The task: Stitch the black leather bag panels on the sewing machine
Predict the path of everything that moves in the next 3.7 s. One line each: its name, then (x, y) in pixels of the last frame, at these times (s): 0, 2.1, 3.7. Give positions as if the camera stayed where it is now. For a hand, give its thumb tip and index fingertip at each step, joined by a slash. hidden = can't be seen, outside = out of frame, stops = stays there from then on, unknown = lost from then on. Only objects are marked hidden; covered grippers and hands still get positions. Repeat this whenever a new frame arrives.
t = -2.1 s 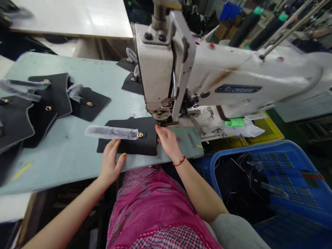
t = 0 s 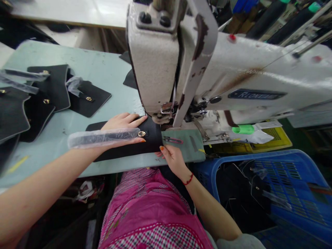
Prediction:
black leather bag panel with wrapped handle: (124, 139) (123, 123) (113, 130)
left hand: (145, 139)/(144, 118) (133, 120)/(130, 121) (154, 121)/(150, 129)
right hand: (160, 147)/(160, 155) (156, 122)/(151, 133) (149, 147)/(146, 156)

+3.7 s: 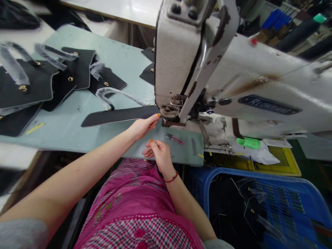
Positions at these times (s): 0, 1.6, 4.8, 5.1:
black leather bag panel with wrapped handle: (122, 116) (127, 146) (124, 157) (129, 156)
left hand: (161, 115)/(155, 122) (161, 117)/(165, 108) (126, 130)/(131, 119) (132, 137)/(121, 120)
right hand: (150, 139)/(146, 147) (158, 120)/(159, 132) outside (136, 152)/(138, 144)

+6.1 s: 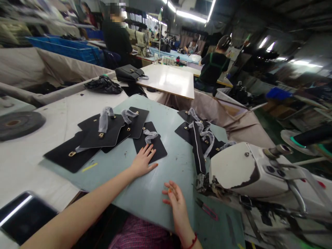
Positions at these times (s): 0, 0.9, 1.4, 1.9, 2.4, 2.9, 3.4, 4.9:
black leather bag panel with wrapped handle: (149, 142) (139, 213) (149, 239) (181, 221) (170, 194) (187, 170) stops
left hand: (157, 164)/(156, 150) (146, 215)/(148, 217) outside (142, 230)/(143, 205) (175, 205)/(174, 199) (189, 192)/(183, 183) (196, 176)/(191, 171) (193, 181)/(190, 178)
right hand: (170, 189)/(170, 183) (183, 216)/(185, 201) (183, 227)/(180, 216) (194, 225)/(188, 206) (192, 240)/(180, 231) (198, 210)/(188, 220) (203, 191)/(196, 201) (201, 190)/(192, 198)

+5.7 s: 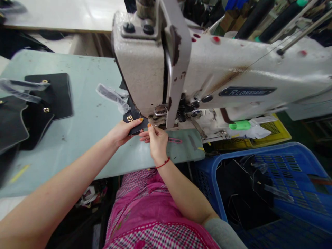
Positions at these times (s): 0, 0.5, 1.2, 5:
black leather bag panel with wrapped handle: (134, 114) (125, 114) (123, 120) (123, 135)
left hand: (143, 121)/(141, 122) (144, 128)/(141, 126) (146, 130)/(143, 129) (124, 87)/(129, 85)
right hand: (149, 123)/(142, 132) (151, 125)/(148, 136) (151, 126)/(151, 139) (176, 146)/(175, 141)

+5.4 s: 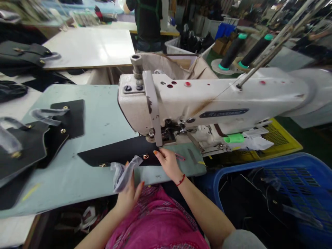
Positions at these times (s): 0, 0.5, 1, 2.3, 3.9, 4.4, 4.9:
black leather bag panel with wrapped handle: (122, 154) (116, 162) (119, 161) (119, 158) (113, 152) (128, 145) (122, 150)
left hand: (143, 184)/(134, 168) (137, 162)/(142, 155) (139, 159)/(141, 154) (137, 148)/(140, 141) (139, 136)/(137, 136) (135, 138)/(127, 144) (151, 144)/(152, 148)
right hand: (155, 151)/(159, 160) (154, 152)/(159, 161) (153, 149)/(160, 159) (154, 156)/(155, 166) (153, 146)/(153, 158) (152, 141)/(150, 151) (152, 140)/(151, 151)

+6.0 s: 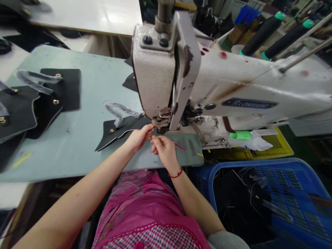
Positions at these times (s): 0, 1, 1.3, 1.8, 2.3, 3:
black leather bag panel with wrapped handle: (123, 131) (127, 146) (130, 149) (130, 154) (143, 161) (151, 162)
left hand: (154, 125)/(145, 134) (154, 124)/(154, 135) (154, 128)/(158, 136) (150, 121)/(156, 113) (156, 128)/(157, 121) (146, 152)/(146, 146)
right hand: (153, 136)/(151, 144) (156, 145)/(154, 154) (165, 140)/(162, 138) (150, 129)/(146, 136) (153, 131)/(155, 141) (156, 155)/(156, 151)

